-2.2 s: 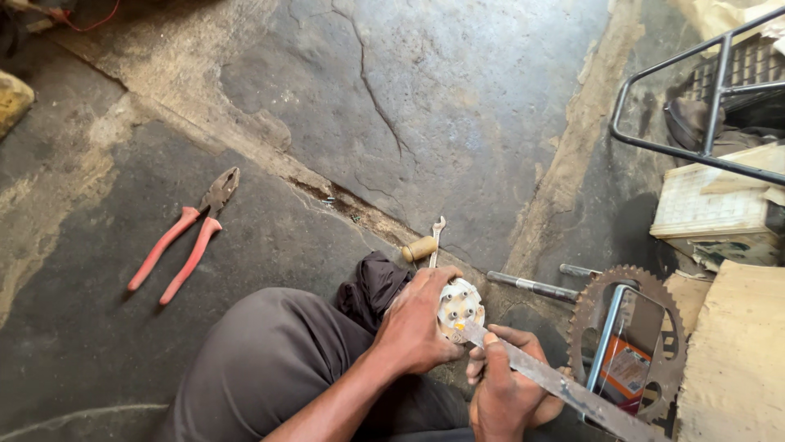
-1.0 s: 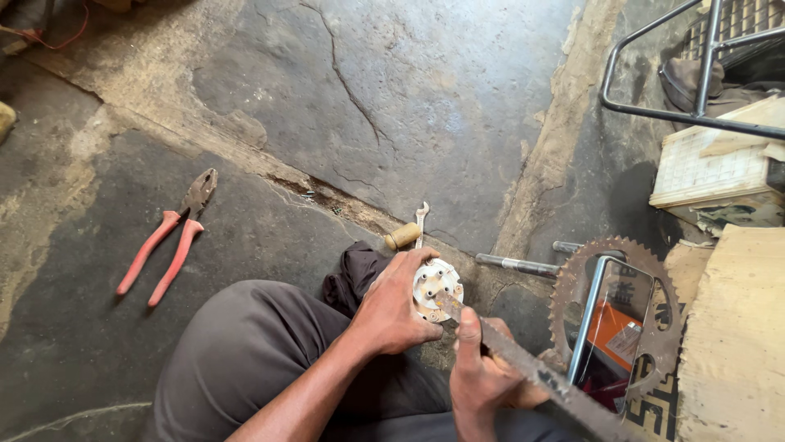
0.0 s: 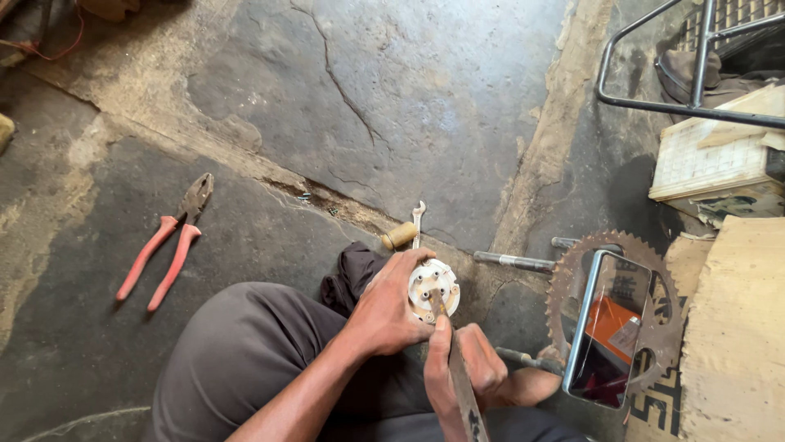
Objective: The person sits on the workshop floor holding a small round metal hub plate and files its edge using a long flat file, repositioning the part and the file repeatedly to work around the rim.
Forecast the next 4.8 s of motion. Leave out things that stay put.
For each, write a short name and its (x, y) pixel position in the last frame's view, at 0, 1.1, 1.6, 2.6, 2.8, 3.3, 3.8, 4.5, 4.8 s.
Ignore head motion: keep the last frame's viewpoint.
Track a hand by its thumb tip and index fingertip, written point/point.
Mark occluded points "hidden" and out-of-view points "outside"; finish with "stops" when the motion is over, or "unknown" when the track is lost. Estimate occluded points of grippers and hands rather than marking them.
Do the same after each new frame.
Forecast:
round white hub plate: (433, 291) (431, 288) (431, 286) (432, 283) (430, 285) (419, 269) (428, 266) (433, 297) (440, 317)
long flat metal file: (461, 374) (444, 373) (442, 369) (458, 354) (452, 356) (515, 340) (483, 346) (487, 339) (577, 414)
left hand: (443, 326)/(429, 253) (441, 312)/(427, 252) (443, 313)/(427, 250) (439, 318)/(425, 248) (440, 317)/(426, 251) (427, 302)/(411, 235) (429, 272)/(421, 233) (448, 337)/(429, 259) (435, 363)/(435, 285)
right hand: (446, 315)/(451, 350) (436, 319)/(440, 346) (435, 320)/(434, 338) (447, 327)/(444, 326) (448, 320)/(446, 332) (506, 338)/(487, 329) (462, 336)/(462, 333) (474, 322)/(466, 295) (492, 368)/(483, 371)

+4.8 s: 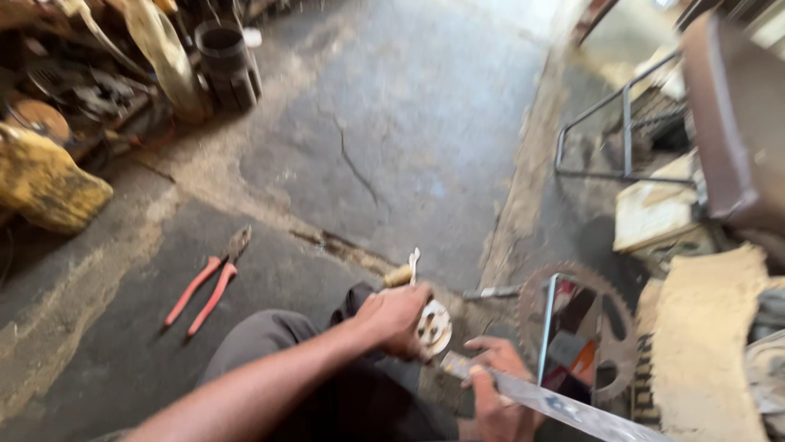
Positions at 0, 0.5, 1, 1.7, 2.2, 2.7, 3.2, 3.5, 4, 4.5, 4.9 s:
round white hub plate: (432, 327) (412, 295) (415, 294) stops
long flat metal file: (552, 405) (520, 323) (496, 307) (477, 326) (461, 331) (461, 327) (458, 326) (457, 317) (472, 315) (477, 310) (488, 313)
left hand: (428, 364)/(427, 301) (416, 325)/(422, 278) (401, 332)/(428, 271) (401, 326)/(423, 275) (398, 326)/(425, 274) (400, 328)/(424, 274) (405, 329)/(423, 276) (406, 329)/(420, 277) (408, 330)/(421, 276) (406, 328)/(425, 276) (403, 330)/(429, 278)
right hand: (477, 370)/(471, 374) (468, 309)/(471, 307) (458, 298)/(461, 296) (450, 314)/(458, 308) (447, 316)/(454, 310) (445, 312)/(456, 308) (442, 309)/(454, 303) (437, 302)/(443, 293) (442, 305)/(445, 294) (447, 307)/(452, 293) (451, 300)/(457, 292)

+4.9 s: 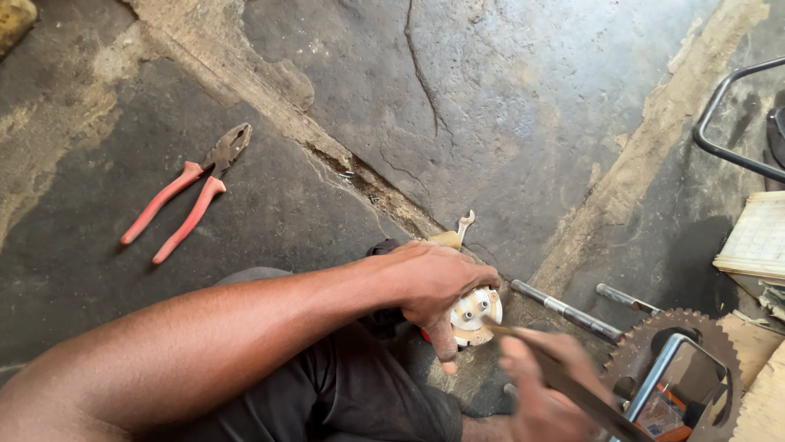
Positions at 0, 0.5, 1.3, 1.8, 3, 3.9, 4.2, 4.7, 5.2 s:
round white hub plate: (475, 314) (472, 312) (471, 319) (470, 321) (464, 333) (464, 325) (464, 311) (451, 297) (449, 291)
long flat metal file: (570, 386) (552, 381) (532, 384) (521, 366) (494, 380) (530, 383) (519, 386) (497, 376) (479, 366)
left hand: (437, 370)/(489, 288) (438, 369)/(486, 292) (432, 369)/(489, 292) (430, 369)/(483, 293) (421, 376)/(487, 303) (425, 372)/(487, 295) (426, 361)/(489, 280) (454, 282)/(475, 258) (443, 278)/(457, 257)
right hand: (516, 339)/(527, 329) (498, 336)/(508, 325) (488, 334)/(501, 324) (491, 331)/(502, 323) (475, 356)/(494, 350) (522, 368)/(529, 368) (524, 380)/(536, 377) (461, 353)/(467, 349) (455, 348)/(460, 343)

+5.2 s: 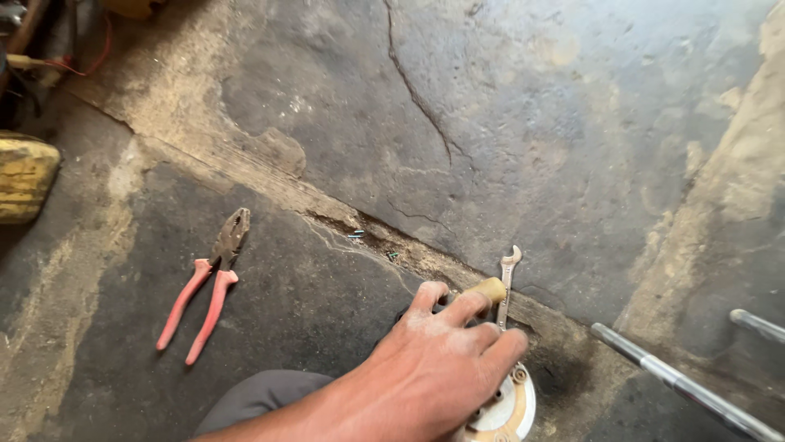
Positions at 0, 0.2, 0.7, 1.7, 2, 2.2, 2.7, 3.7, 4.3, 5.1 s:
round white hub plate: (499, 405) (511, 411) outside outside outside outside outside (521, 407) (533, 441) (528, 433)
long flat metal file: outside (573, 441) outside outside outside outside outside outside outside outside
left hand: (489, 384)/(505, 350) outside/(509, 360) outside/(534, 385) outside/(515, 380) outside/(515, 385) outside/(524, 392) outside/(520, 386) (508, 402)/(507, 347) outside/(522, 366) outside/(510, 368)
right hand: (549, 405)/(555, 396) (572, 414)/(578, 402) outside outside outside outside outside (575, 434)/(581, 429) outside (582, 427)/(591, 424)

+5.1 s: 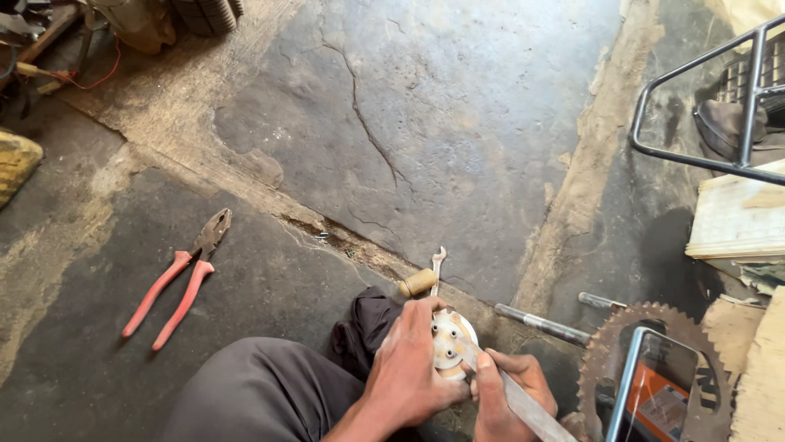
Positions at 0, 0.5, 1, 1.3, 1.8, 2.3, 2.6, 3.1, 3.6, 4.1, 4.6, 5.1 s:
round white hub plate: (450, 344) (458, 348) (463, 359) (461, 352) (458, 353) (455, 347) (460, 351) (458, 348) (458, 348) (459, 350) (463, 350) (454, 347)
long flat metal file: (521, 400) (541, 403) (537, 411) (518, 385) (553, 416) (559, 432) (547, 433) (535, 426) (546, 424) (549, 424) (568, 409) (525, 382)
left hand: (473, 379)/(438, 305) (473, 385)/(448, 309) (476, 394)/(448, 315) (470, 395)/(451, 314) (469, 396)/(447, 310) (469, 391)/(447, 305) (471, 396)/(453, 309) (469, 393)/(453, 308) (466, 395)/(453, 308) (464, 398)/(458, 311) (466, 398)/(459, 310) (451, 385)/(453, 305)
right hand: (486, 361)/(492, 360) (482, 376)/(499, 358) (477, 381)/(493, 367) (486, 372)/(491, 360) (478, 370)/(486, 358) (473, 374)/(485, 354) (473, 378)/(482, 358) (482, 377)/(478, 357) (483, 374)/(494, 355) (495, 378)/(495, 360) (493, 364)/(499, 353) (528, 383)/(531, 370)

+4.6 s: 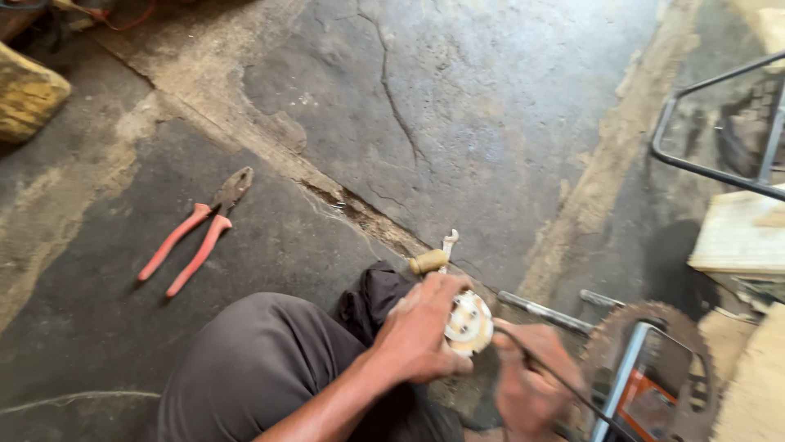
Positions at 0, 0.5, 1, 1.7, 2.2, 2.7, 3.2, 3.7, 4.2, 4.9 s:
long flat metal file: (564, 384) (520, 362) (509, 362) (506, 384) (498, 394) (492, 408) (484, 412) (474, 413) (480, 405) (476, 413)
left hand: (466, 367)/(467, 286) (452, 355)/(462, 281) (462, 358)/(464, 278) (486, 348)/(465, 277) (478, 340)/(455, 272) (478, 346)/(460, 279) (475, 344)/(459, 280) (472, 337)/(459, 282) (464, 335)/(460, 285) (470, 346)/(459, 285)
right hand: (496, 338)/(503, 328) (523, 364)/(527, 352) (490, 340)/(491, 330) (489, 350)/(495, 328) (479, 346)/(481, 331) (476, 357)/(476, 343) (477, 360)/(478, 348) (472, 365)/(477, 350) (479, 360)/(482, 349) (466, 364)/(476, 353)

